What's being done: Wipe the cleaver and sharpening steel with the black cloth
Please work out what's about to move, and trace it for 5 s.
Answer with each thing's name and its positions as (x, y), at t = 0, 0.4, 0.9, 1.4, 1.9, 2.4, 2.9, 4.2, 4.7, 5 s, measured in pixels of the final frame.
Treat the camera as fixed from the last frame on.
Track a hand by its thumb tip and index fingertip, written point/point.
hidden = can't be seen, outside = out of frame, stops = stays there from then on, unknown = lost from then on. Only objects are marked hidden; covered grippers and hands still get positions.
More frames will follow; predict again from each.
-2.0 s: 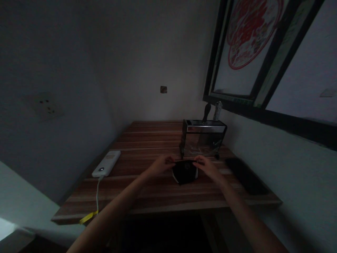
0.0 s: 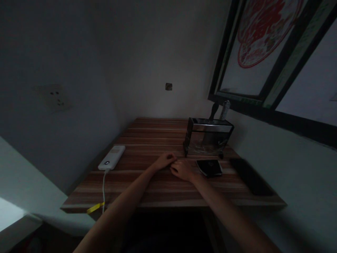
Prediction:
right hand: (172, 169)/(173, 171) (172, 169)/(173, 171) (172, 168)/(172, 170) (172, 167)/(172, 169) (173, 166)/(172, 168) (173, 165)/(173, 168) (174, 165)/(173, 168) (175, 163)/(175, 166) stops

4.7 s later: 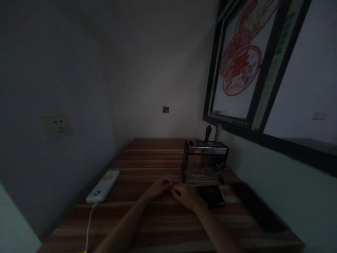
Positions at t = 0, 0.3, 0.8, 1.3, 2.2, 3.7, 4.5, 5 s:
metal knife rack with utensils: (205, 162) (205, 162) (205, 162) (205, 162) (206, 161) (144, 157) stops
left hand: (173, 184)/(172, 187) (174, 184)/(172, 187) (175, 188)/(175, 187) (188, 167)/(178, 154) (193, 164)/(188, 152) (130, 159)/(131, 153) (131, 159)/(132, 152) (141, 151)/(141, 148)
right hand: (173, 191)/(173, 194) (174, 189)/(172, 192) (197, 180)/(196, 188) (230, 158)/(234, 148) (221, 162)/(219, 156) (159, 155)/(160, 146) (159, 156)/(161, 146) (198, 167)/(196, 166)

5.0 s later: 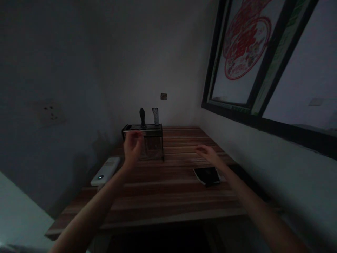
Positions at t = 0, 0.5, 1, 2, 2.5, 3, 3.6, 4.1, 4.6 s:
black cloth with white trim: (207, 176) (208, 177) (196, 173) (145, 175) stops
left hand: (141, 137)/(140, 133) (202, 177)/(198, 170) (186, 165)/(186, 160) (137, 171)/(142, 167) (136, 170)/(141, 165) (174, 164)/(173, 172) (178, 171)/(175, 183) stops
right hand: (196, 152)/(195, 150) (209, 168)/(210, 167) (204, 165)/(204, 163) (155, 173)/(151, 167) (154, 174)/(150, 168) (175, 160)/(174, 169) (172, 168)/(171, 175) stops

